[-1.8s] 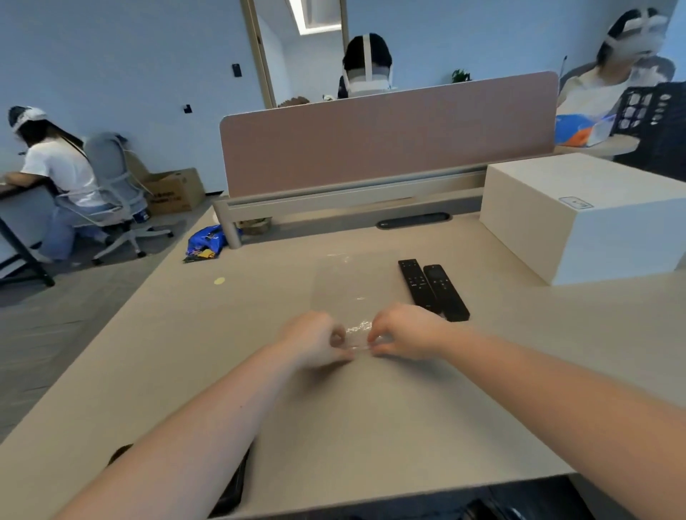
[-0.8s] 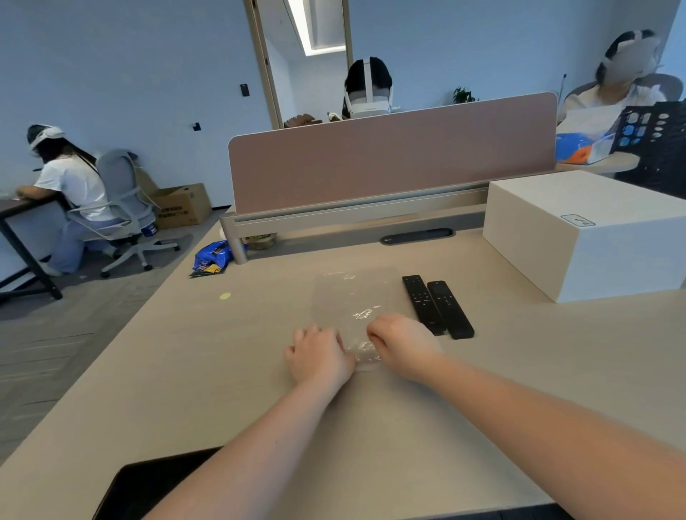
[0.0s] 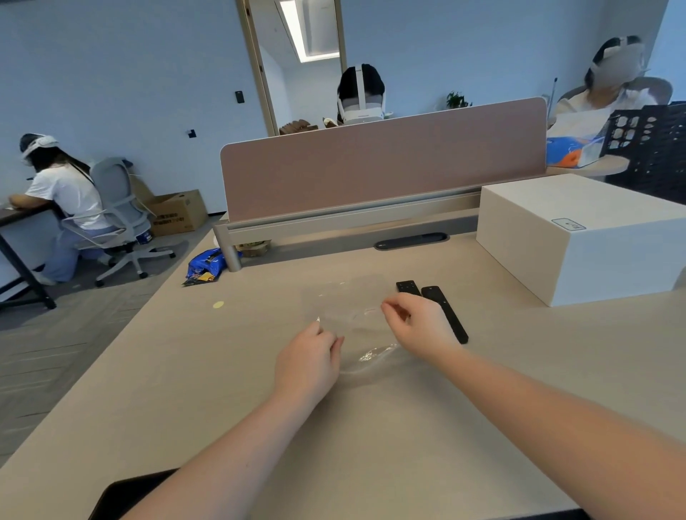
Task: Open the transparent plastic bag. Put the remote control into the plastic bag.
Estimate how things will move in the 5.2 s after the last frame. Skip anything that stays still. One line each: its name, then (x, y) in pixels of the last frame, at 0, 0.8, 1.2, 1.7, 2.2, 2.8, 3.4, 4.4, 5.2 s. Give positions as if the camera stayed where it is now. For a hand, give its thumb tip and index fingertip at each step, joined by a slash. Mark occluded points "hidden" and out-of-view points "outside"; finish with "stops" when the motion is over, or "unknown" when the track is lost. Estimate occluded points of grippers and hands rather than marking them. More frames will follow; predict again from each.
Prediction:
transparent zip plastic bag: (354, 325) (352, 326) (357, 325) (361, 315) (355, 318) (372, 317) (364, 312) (370, 326) (373, 320)
black remote control: (409, 289) (408, 301) (381, 285) (402, 352) (396, 355) (347, 325) (336, 316) stops
black remote control with rounded corners: (446, 312) (446, 312) (446, 312) (446, 312) (446, 312) (446, 312) (446, 312) (438, 309) (423, 359)
left hand: (339, 333)/(331, 346) (317, 344)/(315, 357) (326, 336)/(326, 351) (333, 330)/(335, 347) (332, 330)/(329, 348) (351, 336)/(348, 348) (346, 345)/(347, 354) (344, 345)/(341, 362) (346, 334)/(343, 352)
right hand: (388, 304)/(385, 306) (425, 319)/(426, 317) (410, 300)/(419, 281) (435, 370)/(433, 367) (420, 370)/(421, 379) (356, 343)/(359, 345) (351, 344)/(359, 351) (457, 330)/(461, 328) (461, 375)/(457, 366)

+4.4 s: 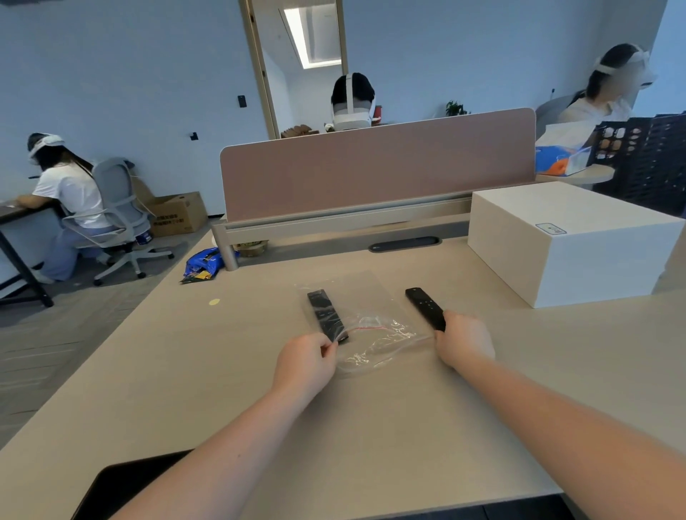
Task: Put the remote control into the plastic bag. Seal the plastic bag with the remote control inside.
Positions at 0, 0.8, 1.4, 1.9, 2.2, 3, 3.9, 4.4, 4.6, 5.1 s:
black remote control with rounded corners: (428, 309) (408, 356) (382, 340) (351, 318) (347, 314) stops
left hand: (333, 340)/(330, 357) (336, 330)/(332, 346) (335, 332)/(329, 350) (334, 338)/(323, 360) (333, 338)/(323, 359) (326, 345)/(320, 362) (306, 397)/(305, 387) (313, 369)/(304, 378) (314, 369)/(304, 379) (310, 386)/(304, 386)
right hand: (443, 328)/(447, 326) (440, 367)/(438, 359) (394, 356)/(399, 362) (360, 345)/(368, 340) (366, 339)/(362, 338) (374, 339)/(360, 329) (423, 343)/(415, 348) (348, 392)/(349, 380) (355, 382)/(351, 377) (360, 379)/(353, 382)

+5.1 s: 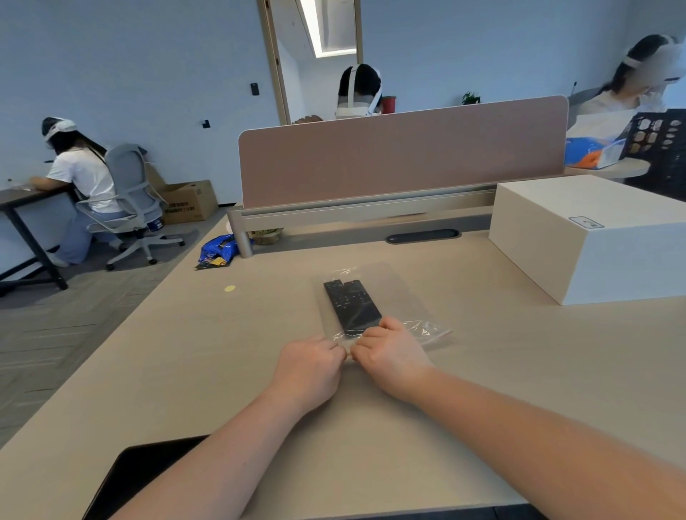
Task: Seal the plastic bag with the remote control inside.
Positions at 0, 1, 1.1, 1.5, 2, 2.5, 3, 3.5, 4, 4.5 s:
transparent zip plastic bag: (375, 307) (374, 308) (375, 308) (374, 311) (376, 316) (373, 318) (380, 310) (432, 288) (459, 271) (460, 273)
black remote control: (342, 307) (342, 307) (342, 307) (342, 307) (342, 307) (342, 307) (342, 307) (408, 273) (438, 261) (439, 262)
black remote control with rounded corners: (363, 303) (363, 303) (363, 303) (363, 303) (363, 303) (363, 303) (363, 303) (428, 273) (457, 261) (458, 261)
left hand: (329, 376)/(324, 376) (313, 392)/(318, 382) (311, 393)/(314, 384) (306, 395)/(312, 383) (342, 373)/(315, 378) (319, 318)/(310, 321) (331, 305)/(332, 312) (393, 273)/(393, 283) (425, 261)/(425, 270) (423, 265)/(416, 267)
right hand: (381, 371)/(374, 374) (408, 346)/(406, 358) (418, 342)/(416, 356) (452, 339)/(445, 351) (460, 338)/(432, 320) (424, 299)/(429, 307) (420, 293)/(418, 294) (476, 271)/(472, 275) (513, 263)/(509, 262) (513, 267)/(508, 256)

